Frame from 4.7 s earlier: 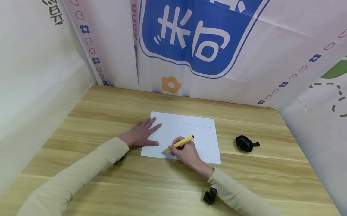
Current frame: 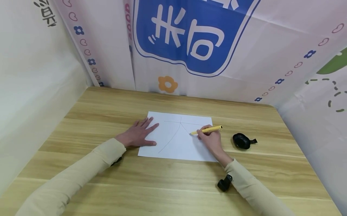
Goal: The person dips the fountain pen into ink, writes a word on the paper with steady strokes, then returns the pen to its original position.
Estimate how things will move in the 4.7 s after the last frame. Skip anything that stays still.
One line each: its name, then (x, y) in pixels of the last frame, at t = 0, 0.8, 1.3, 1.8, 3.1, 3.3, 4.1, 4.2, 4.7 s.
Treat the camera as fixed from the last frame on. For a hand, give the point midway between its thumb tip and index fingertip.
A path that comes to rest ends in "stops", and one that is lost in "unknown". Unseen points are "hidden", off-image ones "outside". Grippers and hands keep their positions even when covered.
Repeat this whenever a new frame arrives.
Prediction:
yellow fountain pen: (207, 130) (211, 134) (213, 136) (216, 139) (223, 144) (224, 144) (226, 147) stops
right hand: (194, 131) (198, 134) (200, 137) (202, 138) (208, 143) (209, 143) (211, 145) stops

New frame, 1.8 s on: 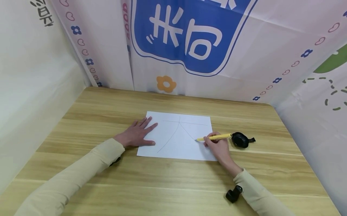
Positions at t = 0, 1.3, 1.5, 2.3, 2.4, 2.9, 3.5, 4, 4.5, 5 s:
yellow fountain pen: (214, 138) (222, 143) (222, 143) (225, 146) (225, 146) (227, 147) (229, 149) (232, 151) (234, 152) (237, 152)
right hand: (201, 138) (207, 142) (207, 143) (210, 145) (210, 145) (212, 146) (214, 148) (217, 149) (219, 150) (221, 149)

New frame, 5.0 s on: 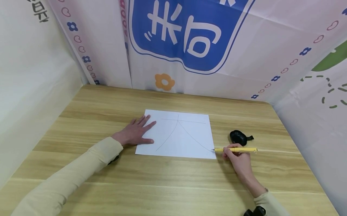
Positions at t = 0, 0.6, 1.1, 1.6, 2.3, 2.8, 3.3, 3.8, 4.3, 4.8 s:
yellow fountain pen: (235, 150) (235, 144) (245, 145) (249, 145) (253, 148) (252, 148) (256, 145) (259, 147) (257, 150) (255, 151)
right hand: (220, 147) (219, 141) (227, 141) (235, 142) (244, 141) (245, 142) (251, 141) (254, 140) (251, 145) (250, 147)

